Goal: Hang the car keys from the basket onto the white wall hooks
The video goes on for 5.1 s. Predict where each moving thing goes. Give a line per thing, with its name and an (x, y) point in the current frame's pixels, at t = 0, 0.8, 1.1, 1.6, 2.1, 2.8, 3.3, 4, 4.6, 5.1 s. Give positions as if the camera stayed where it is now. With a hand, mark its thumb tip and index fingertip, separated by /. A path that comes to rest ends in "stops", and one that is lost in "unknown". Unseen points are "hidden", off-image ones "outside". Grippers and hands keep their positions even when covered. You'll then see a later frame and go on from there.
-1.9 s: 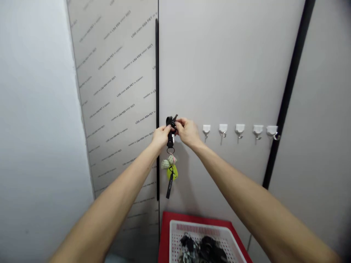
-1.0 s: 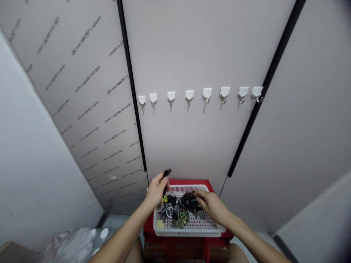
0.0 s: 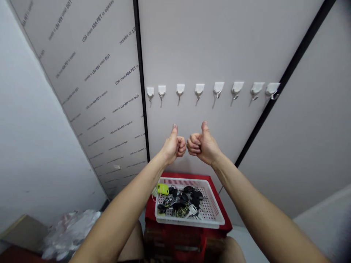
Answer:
keychain with neon yellow fob and black strap: (161, 190) (161, 190) (161, 190) (161, 190) (161, 188) (159, 169) (148, 138) (153, 140) stops
left hand: (174, 125)/(180, 146) (168, 132)/(171, 151) (163, 134)/(165, 154) (162, 148)/(162, 165) (157, 203)/(164, 196) (162, 153)/(164, 148) unknown
right hand: (207, 122)/(201, 143) (189, 129)/(189, 148) (184, 132)/(183, 151) (174, 143)/(176, 161) (164, 203)/(164, 206) (167, 134)/(169, 136) (143, 100)/(149, 106) (156, 149)/(159, 152) (181, 194)/(177, 193) (187, 193)/(181, 190)

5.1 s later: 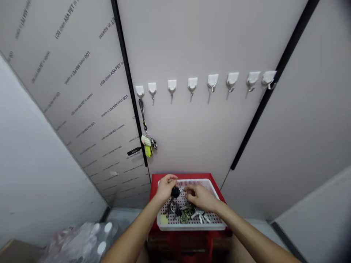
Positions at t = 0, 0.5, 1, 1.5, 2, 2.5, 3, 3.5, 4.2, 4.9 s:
black keys on silver clip: (175, 192) (172, 180) (157, 137) (156, 118) stops
brass and silver key bunch on ring: (185, 216) (185, 216) (185, 216) (185, 216) (185, 216) (185, 216) (175, 201) (175, 172) (173, 109) (172, 116)
left hand: (177, 182)/(178, 180) (171, 169)/(170, 166) (156, 129)/(154, 126) (151, 114)/(152, 108) (178, 193)/(180, 184) (173, 209)/(178, 207) (177, 191)/(181, 191) (175, 162)/(176, 159) (169, 112)/(172, 99) (181, 199)/(185, 198)
right hand: (189, 197)/(183, 194) (178, 172)/(173, 171) (155, 126)/(159, 124) (154, 107)/(154, 108) (191, 190)/(188, 190) (197, 203)/(191, 199) (187, 199)/(181, 191) (179, 162)/(178, 167) (177, 104)/(175, 103) (201, 198)/(195, 196)

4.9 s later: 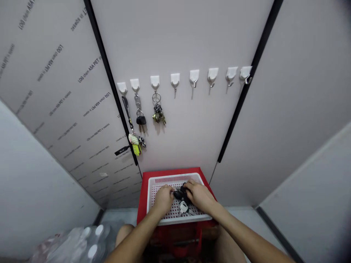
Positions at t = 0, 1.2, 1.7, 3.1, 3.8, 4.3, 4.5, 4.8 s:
silver and black key bunch: (177, 195) (171, 125) (175, 104) stops
small black-headed key set: hidden hidden hidden (185, 162) (192, 90) (193, 98) stops
left hand: (171, 194)/(174, 192) (170, 128)/(166, 121) (172, 107)/(173, 98) (189, 163)/(193, 162) (192, 95)/(190, 89) (186, 120)/(185, 111) (183, 159)/(183, 150) (180, 204)/(181, 199)
right hand: (188, 191)/(183, 190) (172, 114)/(172, 118) (176, 92)/(176, 94) (187, 157)/(186, 156) (198, 83)/(195, 80) (202, 97)/(198, 92) (197, 139)/(191, 136) (189, 206)/(185, 202)

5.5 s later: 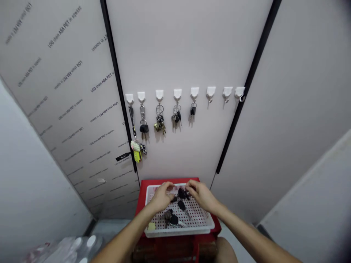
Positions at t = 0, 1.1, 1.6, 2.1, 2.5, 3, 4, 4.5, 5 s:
bulky black car key bunch: (183, 194) (208, 114) stops
black and silver car key bunch: (172, 218) (172, 218) (173, 218) (171, 217) (173, 218) (172, 217) (207, 155) (231, 106) (224, 111)
left hand: (173, 196)/(176, 189) (201, 134)/(202, 125) (169, 213)/(172, 204) (167, 210)/(170, 212) (169, 217)/(172, 213) (170, 209)/(176, 211) (211, 146)/(211, 147) (229, 115)/(230, 105) (203, 149)/(206, 138)
right hand: (187, 187)/(186, 193) (217, 105)/(214, 105) (181, 217)/(178, 210) (176, 220)/(176, 219) (179, 213)/(175, 217) (180, 220)/(177, 221) (214, 147)/(212, 151) (235, 98)/(234, 100) (232, 115)/(229, 111)

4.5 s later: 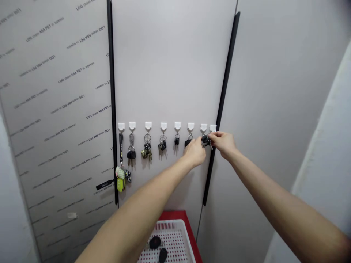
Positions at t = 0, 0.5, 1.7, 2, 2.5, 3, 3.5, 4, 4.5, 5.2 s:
black keys on silver clip: (131, 152) (131, 152) (131, 152) (131, 152) (131, 152) (131, 152) (131, 152) (131, 152) (133, 144) (133, 142)
pair of black car keys: (159, 248) (159, 248) (188, 196) (211, 158) (213, 144) (198, 143) stops
left hand: (203, 149)/(204, 140) (183, 179)/(186, 168) (189, 208)/(190, 193) (212, 171)/(211, 155) (208, 179)/(207, 166) (163, 202)/(164, 191) (159, 162)/(142, 130) (143, 162)/(136, 143) (141, 150)/(136, 143) (145, 150)/(140, 142)
right hand: (207, 135)/(207, 136) (207, 147)/(205, 144) (193, 190)/(188, 191) (217, 149)/(213, 147) (218, 137)/(213, 136) unknown

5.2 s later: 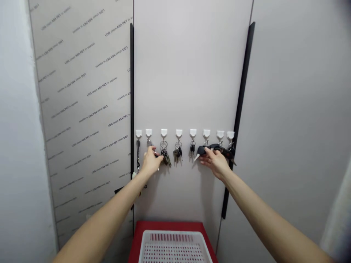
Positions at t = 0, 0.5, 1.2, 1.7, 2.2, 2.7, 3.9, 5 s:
black keys on silver clip: (150, 148) (149, 147) (179, 222) (160, 243) stops
brass and silver key bunch on ring: (165, 156) (165, 154) (172, 218) hidden hidden hidden hidden hidden
silver and black key bunch: (178, 152) (178, 152) (178, 152) (178, 152) (178, 143) (177, 133) hidden hidden
small black-headed key set: (192, 148) (192, 148) (197, 140) (193, 133) (192, 135) (181, 136) hidden hidden
bulky black car key bunch: (203, 150) (208, 126) (202, 136) (194, 127) (194, 129) (183, 129) (186, 241) (187, 250)
black and silver car key bunch: (218, 148) (218, 148) (218, 148) (218, 148) (218, 148) (218, 148) (218, 148) (227, 130)
pair of black car keys: (230, 153) (230, 153) (230, 153) (230, 153) (230, 153) (230, 153) (230, 153) (236, 136)
left hand: (161, 156)/(156, 149) (164, 151)/(163, 152) (174, 212)/(173, 212) (174, 178)/(174, 170) (178, 140)/(179, 143) (174, 129)/(177, 128) (176, 240)/(181, 236) (137, 145)/(138, 148)
right hand: (203, 148)/(205, 151) (205, 126)/(206, 126) (194, 137)/(195, 136) (191, 132)/(191, 132) (190, 131)/(192, 134) (183, 132)/(182, 131) (186, 244)/(181, 240) (229, 134)/(229, 132)

